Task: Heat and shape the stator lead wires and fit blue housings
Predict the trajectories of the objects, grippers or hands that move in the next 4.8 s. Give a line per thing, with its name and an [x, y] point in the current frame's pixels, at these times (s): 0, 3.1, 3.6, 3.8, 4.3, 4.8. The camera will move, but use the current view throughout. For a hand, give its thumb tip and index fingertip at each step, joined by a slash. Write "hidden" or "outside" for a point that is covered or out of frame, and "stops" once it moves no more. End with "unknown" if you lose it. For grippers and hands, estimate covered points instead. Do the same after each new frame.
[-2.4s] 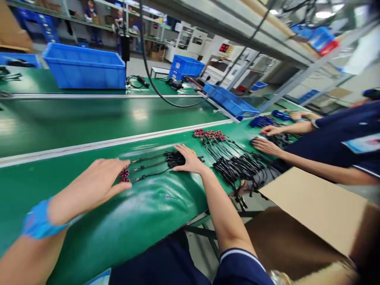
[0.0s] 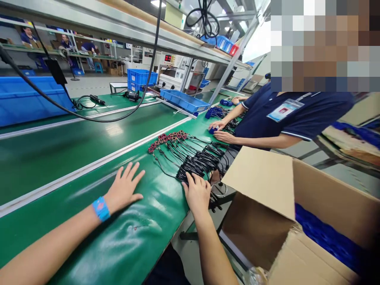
blue plastic housing: hidden hidden hidden [361, 195] [119, 172] [64, 202]
blue plastic housing: hidden hidden hidden [359, 213] [133, 185] [72, 218]
right hand: [185, 181]/[187, 173] [270, 216]/[262, 218] [303, 220]/[298, 220] [377, 219]/[368, 211] [129, 185]/[127, 179] [71, 213]/[75, 209]

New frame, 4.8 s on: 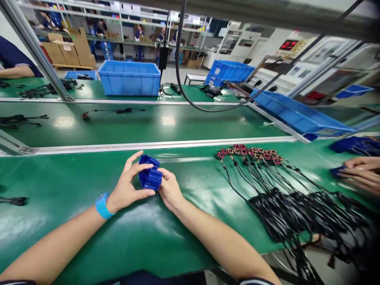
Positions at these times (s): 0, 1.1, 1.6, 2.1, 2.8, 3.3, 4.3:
blue plastic housing: [148, 164] [155, 191] [167, 171] [154, 176] [147, 176] [137, 174] hidden
blue plastic housing: [151, 179] [149, 202] [158, 193] [170, 182] [166, 181] [169, 181] [136, 170]
left hand: [154, 194]/[151, 168] [131, 251]/[141, 170] unknown
right hand: [152, 176]/[152, 174] [168, 206]/[162, 212] [168, 190]/[170, 184] [170, 190]/[167, 191] [163, 190]/[156, 194] [167, 192]/[159, 198] [161, 180]/[156, 172]

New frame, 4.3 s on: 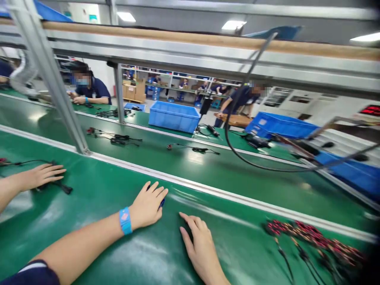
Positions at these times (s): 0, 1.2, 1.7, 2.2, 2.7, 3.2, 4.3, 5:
blue plastic housing: [162, 203] [144, 183] stops
single stator with black cable: [195, 149] [215, 150] [207, 165] [181, 187] [184, 196] [200, 235] [215, 247] [212, 242]
pair of stators with black cables: [45, 180] [45, 180] [45, 180] [45, 180] [45, 180] [45, 180] [45, 180] [97, 217]
left hand: [161, 207]/[167, 191] [185, 156]/[182, 152] [194, 183]/[191, 177] [160, 221]/[158, 220] [152, 215]/[150, 216] [157, 217]/[156, 218] [163, 216]/[164, 214] [87, 171]/[92, 162]
right hand: [183, 228]/[178, 214] [169, 235]/[171, 219] [184, 223]/[181, 215] [201, 191]/[193, 179] [204, 194]/[204, 191] [218, 253]/[219, 239] [172, 233]/[172, 224] outside/[77, 247]

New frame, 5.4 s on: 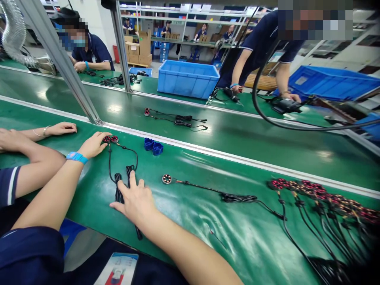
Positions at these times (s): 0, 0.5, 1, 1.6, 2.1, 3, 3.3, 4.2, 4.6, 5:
pair of stators with black cables: [123, 173] [132, 180] [148, 192] [167, 201] [217, 214] [217, 205] stops
pair of stators with black cables: [177, 120] [177, 120] [177, 120] [177, 120] [177, 120] [177, 120] [225, 122] [230, 129] [209, 140] [198, 143]
left hand: [108, 144]/[112, 135] [112, 149]/[117, 141] [106, 169]/[108, 159] [118, 183]/[119, 177] [157, 206]/[155, 203] [158, 144]/[158, 135] [185, 126]/[185, 121] [190, 137]/[187, 135] [174, 162]/[171, 160] [166, 166]/[168, 163]
right hand: [109, 206]/[122, 184] [139, 207]/[144, 196] [168, 214]/[170, 211] [195, 225]/[197, 225] [259, 239]/[258, 241] [235, 189]/[231, 183] [241, 189]/[237, 182] [236, 186]/[234, 180] [229, 159]/[223, 149] [214, 143]/[210, 142]

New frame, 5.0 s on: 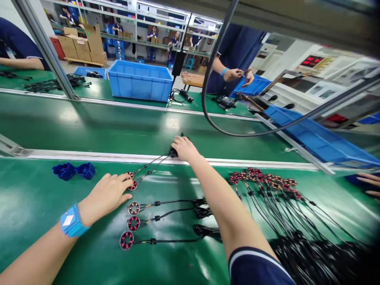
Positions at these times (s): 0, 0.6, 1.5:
pair of stators with black cables: [159, 160] [182, 190] [185, 213]
left hand: [129, 194]/[132, 188] [134, 206]/[133, 202] [110, 283]/[141, 231]
right hand: [178, 150]/[174, 149] [210, 196]/[206, 187] outside

